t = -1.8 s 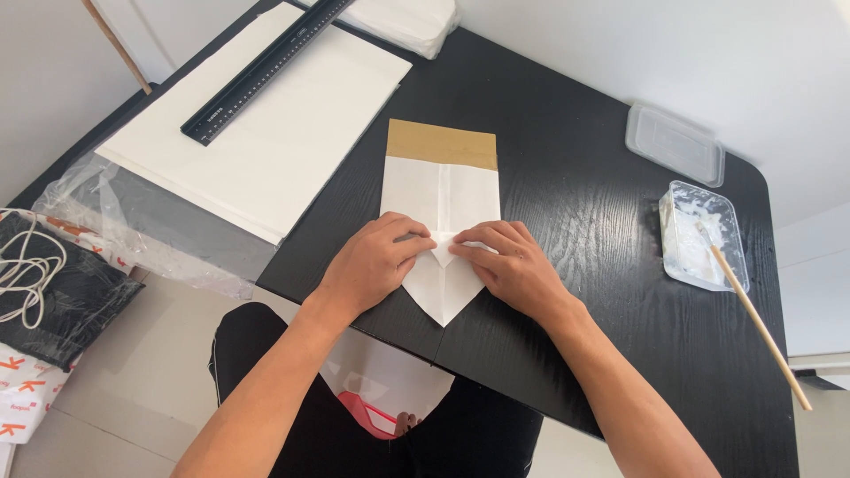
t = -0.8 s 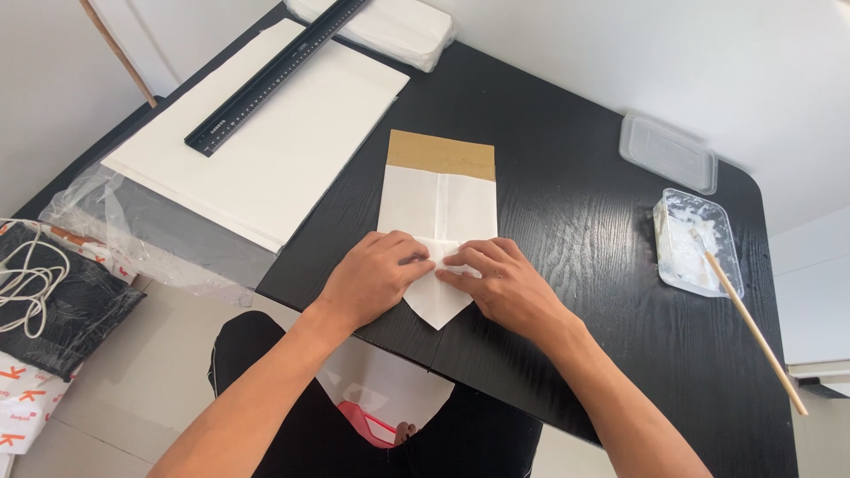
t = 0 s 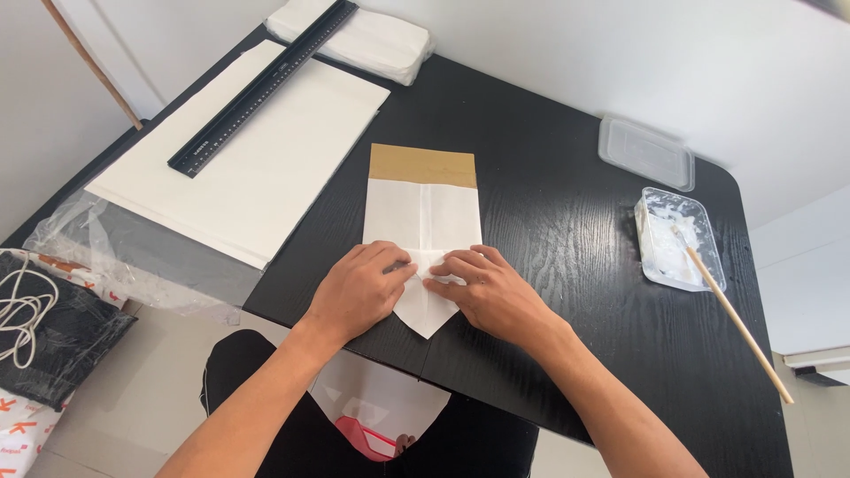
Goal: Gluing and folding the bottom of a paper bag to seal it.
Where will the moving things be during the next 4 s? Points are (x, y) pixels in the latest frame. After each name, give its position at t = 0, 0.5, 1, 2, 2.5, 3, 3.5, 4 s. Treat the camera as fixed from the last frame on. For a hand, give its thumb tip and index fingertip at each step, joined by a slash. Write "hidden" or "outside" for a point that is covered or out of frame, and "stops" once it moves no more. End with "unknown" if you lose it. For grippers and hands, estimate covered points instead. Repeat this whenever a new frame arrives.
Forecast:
left hand: (398, 274)/(409, 271) (403, 263)/(405, 244) (400, 267)/(408, 259) (400, 273)/(421, 283) (400, 273)/(420, 282) (399, 316)/(404, 297) (408, 340)/(404, 299) (404, 334)/(409, 303)
right hand: (452, 289)/(432, 290) (451, 294)/(433, 289) (451, 292)/(436, 288) (456, 278)/(444, 273) (452, 289)/(434, 291) (459, 284)/(438, 281) (450, 328)/(421, 318) (453, 353)/(424, 335)

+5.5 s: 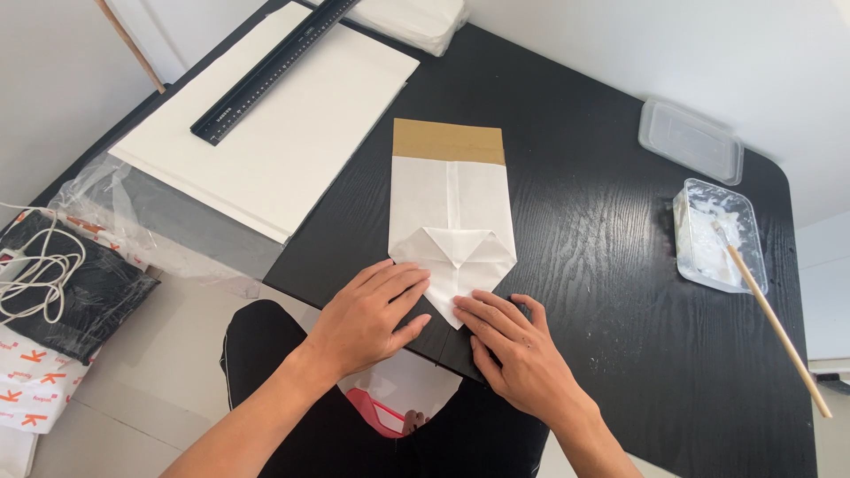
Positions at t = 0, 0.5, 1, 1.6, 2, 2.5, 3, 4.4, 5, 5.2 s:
white paper bag with brown top band: (452, 214) (451, 214) (449, 217) (454, 229) (446, 249) (442, 272) (448, 268) (452, 262) stops
left hand: (430, 316)/(430, 282) (428, 324)/(439, 305) (417, 325)/(450, 329) (437, 359)/(450, 331) (416, 348)/(415, 339) (413, 356)/(417, 360) (421, 357)/(419, 359) (444, 384)/(443, 380) (416, 348)/(410, 346) (416, 344)/(410, 342)
right hand: (472, 338)/(452, 312) (472, 338)/(453, 313) (476, 340)/(465, 315) (483, 354)/(472, 340) (470, 382)/(476, 338) (477, 377)/(479, 370) (481, 368)/(480, 366) (486, 365)/(475, 354) (477, 371)/(476, 353) (478, 358)/(477, 348)

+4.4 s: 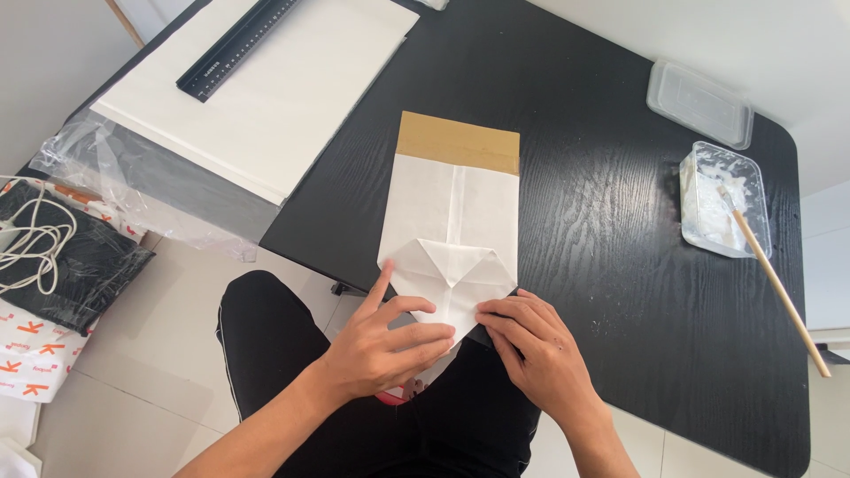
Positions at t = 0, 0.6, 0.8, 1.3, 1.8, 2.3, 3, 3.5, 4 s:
white paper bag with brown top band: (454, 223) (450, 223) (450, 221) (447, 216) (451, 213) (447, 208) (441, 192) (433, 185) (435, 183)
left hand: (446, 345)/(445, 341) (417, 309)/(412, 307) (418, 306)/(412, 304) (432, 307)/(423, 306) (426, 303)/(414, 295) (417, 284)/(410, 284) (414, 266)/(445, 242) (411, 257)/(440, 229) (412, 258)/(441, 226)
right hand: (488, 326)/(477, 315) (479, 333)/(478, 315) (480, 320)/(479, 310) (480, 314)/(478, 306) (479, 311)/(477, 307) (475, 296)/(479, 298) (465, 289)/(471, 272) (405, 332)/(437, 264) (476, 306)/(514, 252)

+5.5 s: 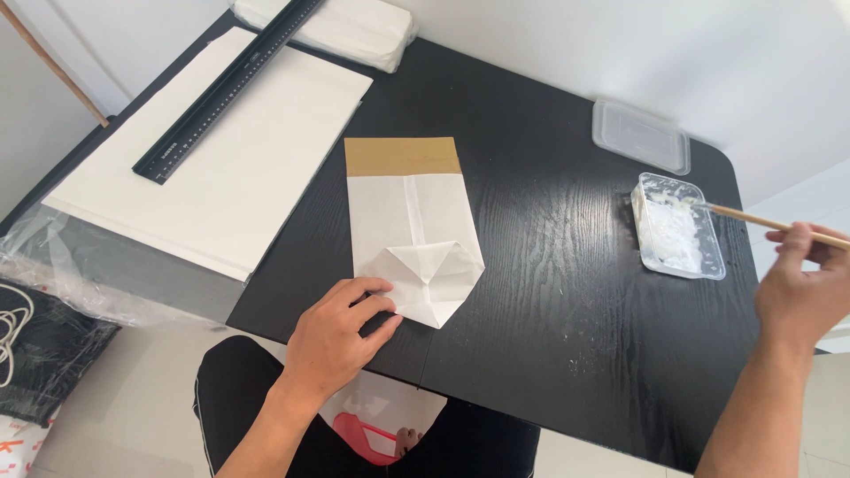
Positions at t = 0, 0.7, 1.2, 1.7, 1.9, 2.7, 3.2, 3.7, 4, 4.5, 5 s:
wooden-handled glue brush: (790, 228) (692, 238) (599, 322) (587, 335) (588, 339) (594, 337) (582, 345) (588, 342) (592, 345) (587, 352) (581, 359)
left hand: (394, 318)/(389, 313) (395, 318)/(384, 315) (395, 320)/(391, 316) (398, 321)/(392, 322) (403, 329)/(395, 312) (419, 328)/(398, 302) stops
right hand: (806, 225)/(800, 229) (757, 242)/(736, 243) (602, 320)/(592, 314) (598, 332)/(586, 331) (594, 335)/(585, 333) (608, 330)/(599, 345) (591, 337)/(585, 341) (591, 334)/(586, 337) (593, 335)/(590, 338) (588, 345)/(584, 351) (583, 353)/(579, 356)

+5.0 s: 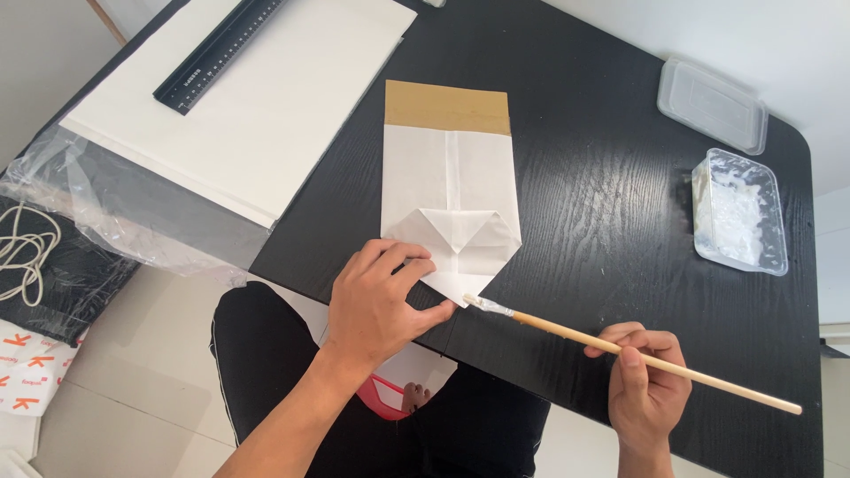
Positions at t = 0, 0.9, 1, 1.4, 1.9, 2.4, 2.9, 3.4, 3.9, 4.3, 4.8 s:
wooden-handled glue brush: (634, 355) (656, 336) (655, 332) (696, 332) outside (839, 214) (830, 189) (662, 197) (588, 169) (574, 180) (593, 179)
left hand: (450, 297)/(427, 271) (441, 291)/(427, 271) (438, 287)/(428, 270) (439, 287)/(429, 268) (439, 285)/(430, 267) (441, 285)/(431, 265) (439, 285)/(428, 265) (436, 287)/(421, 253) (434, 287)/(422, 240) stops
right hand: (629, 344)/(623, 347) (665, 329)/(656, 326) (677, 327)/(658, 329) (711, 327)/(703, 333) outside (824, 214)/(825, 212) outside/(846, 204) (663, 190)/(652, 188) (556, 185)/(545, 184) (541, 196)/(530, 198) (558, 199)/(546, 203)

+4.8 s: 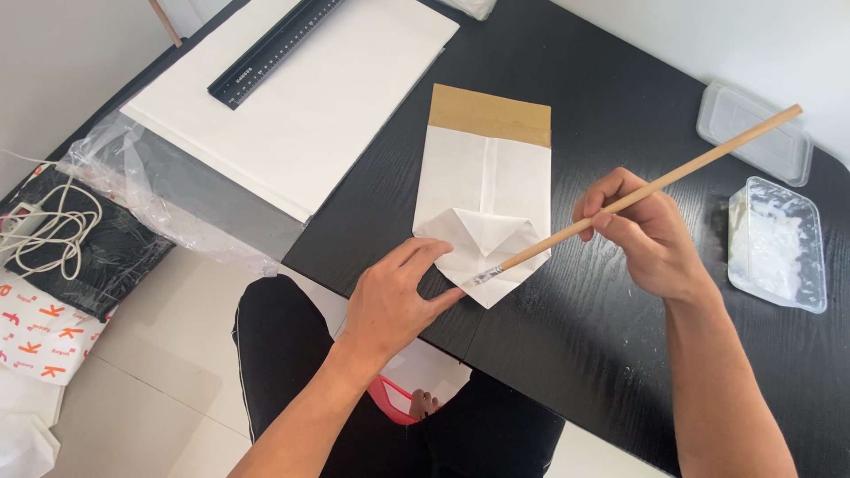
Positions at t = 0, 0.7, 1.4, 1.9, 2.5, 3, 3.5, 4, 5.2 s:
wooden-handled glue brush: (631, 198) (629, 190) (619, 193) (638, 191) (609, 197) (623, 191) (644, 188) (647, 188) (655, 190)
right hand: (593, 215)/(580, 218) (590, 208)/(576, 210) (589, 205)/(577, 209) (600, 211)/(593, 213) (574, 210)/(563, 213) (587, 207)/(576, 210) (607, 208)/(598, 210) (608, 210)/(597, 209) (608, 216)/(598, 217)

